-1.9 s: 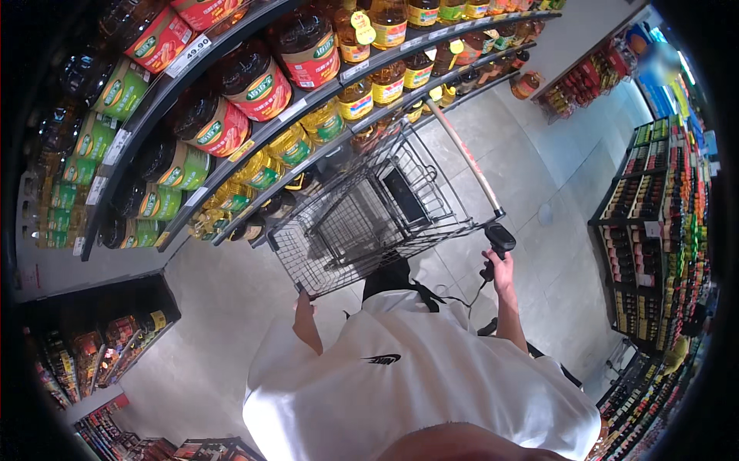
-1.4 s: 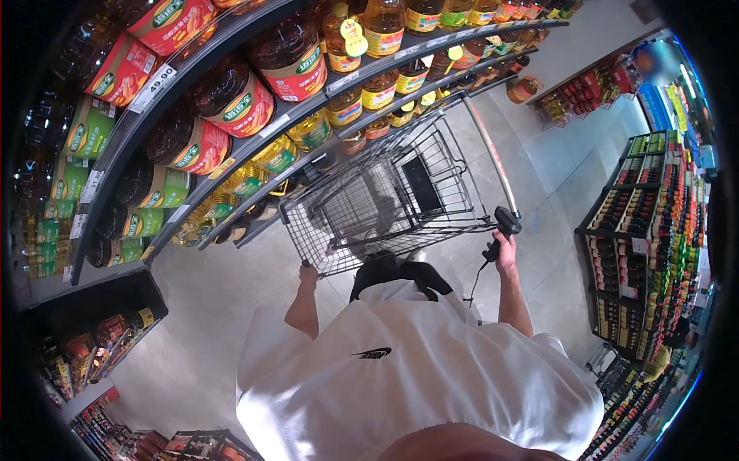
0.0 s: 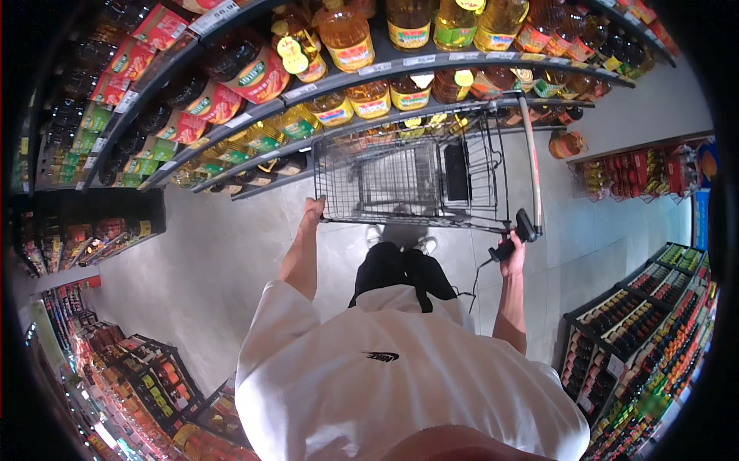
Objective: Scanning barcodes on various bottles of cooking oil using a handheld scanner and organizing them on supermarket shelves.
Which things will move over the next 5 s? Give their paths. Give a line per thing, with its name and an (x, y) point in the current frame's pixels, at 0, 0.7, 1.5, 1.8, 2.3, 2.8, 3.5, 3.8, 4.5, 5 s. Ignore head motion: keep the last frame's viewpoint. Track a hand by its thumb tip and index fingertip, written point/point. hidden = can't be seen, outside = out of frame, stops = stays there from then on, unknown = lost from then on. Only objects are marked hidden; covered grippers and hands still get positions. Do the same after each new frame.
wire shopping cart: (416, 179) (432, 177) stops
black handheld barcode scanner: (523, 227) (510, 256) (424, 179) (390, 184) (394, 200) (408, 232) (398, 257) (401, 256) (398, 235) (393, 241)
yellow-capped oil bottle with tag: (300, 48) (306, 51) (291, 116) (308, 205) (329, 210) (307, 192) (314, 183) (318, 183) (364, 217) (389, 212)
left hand: (324, 196)/(318, 200) (298, 29)/(285, 37) (263, 75)/(250, 64) (296, 159)/(287, 144) (281, 180)/(337, 149) (267, 191)/(310, 160) (279, 172)/(324, 157) (291, 174)/(329, 157) (340, 210)/(372, 188) (370, 216)/(389, 196)
right hand: (512, 232)/(514, 226) (494, 256)/(501, 249) (412, 198)/(404, 179) (387, 201)/(367, 195) (395, 223)/(373, 217) (398, 262)/(395, 251) (396, 292)/(393, 282) (398, 289)/(396, 279) (390, 265)/(382, 245) (394, 266)/(389, 244)

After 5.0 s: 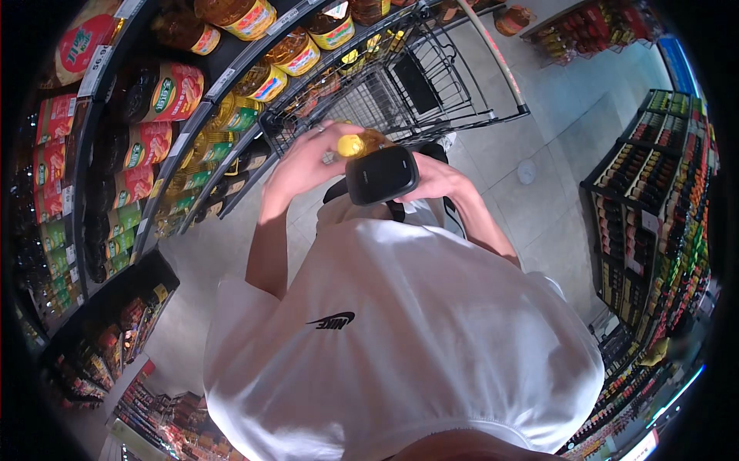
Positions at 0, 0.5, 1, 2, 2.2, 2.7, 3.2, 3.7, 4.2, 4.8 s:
black handheld barcode scanner: (382, 175) (434, 144) (519, 196) (501, 172) (487, 171) (477, 183) (477, 180) (472, 184) stops
yellow-capped oil bottle with tag: (363, 148) (392, 105) (376, 67) stops
left hand: (345, 162)/(354, 130) (381, 107)/(380, 94) (371, 72)/(362, 62) (325, 60)/(318, 62) (226, 26)/(212, 31) (221, 0)/(198, 19) outside/(201, 9) outside (190, 39)/(190, 39) (197, 15)/(207, 10)
right hand: (396, 201)/(379, 181) (437, 169)/(430, 148) (514, 212)/(512, 213) (496, 185)/(495, 189) (483, 188)/(484, 189) (468, 199)/(471, 199) stops

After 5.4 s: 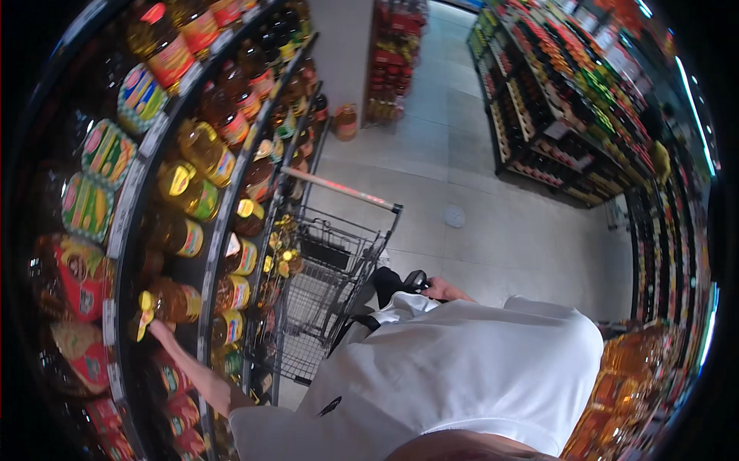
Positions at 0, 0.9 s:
black handheld barcode scanner: (417, 281) (330, 294)
yellow-capped oil bottle with tag: (173, 302) (314, 335)
left hand: (155, 330)/(153, 323) (254, 344)/(251, 330)
right hand: (419, 293)/(420, 287) (332, 303)/(329, 308)

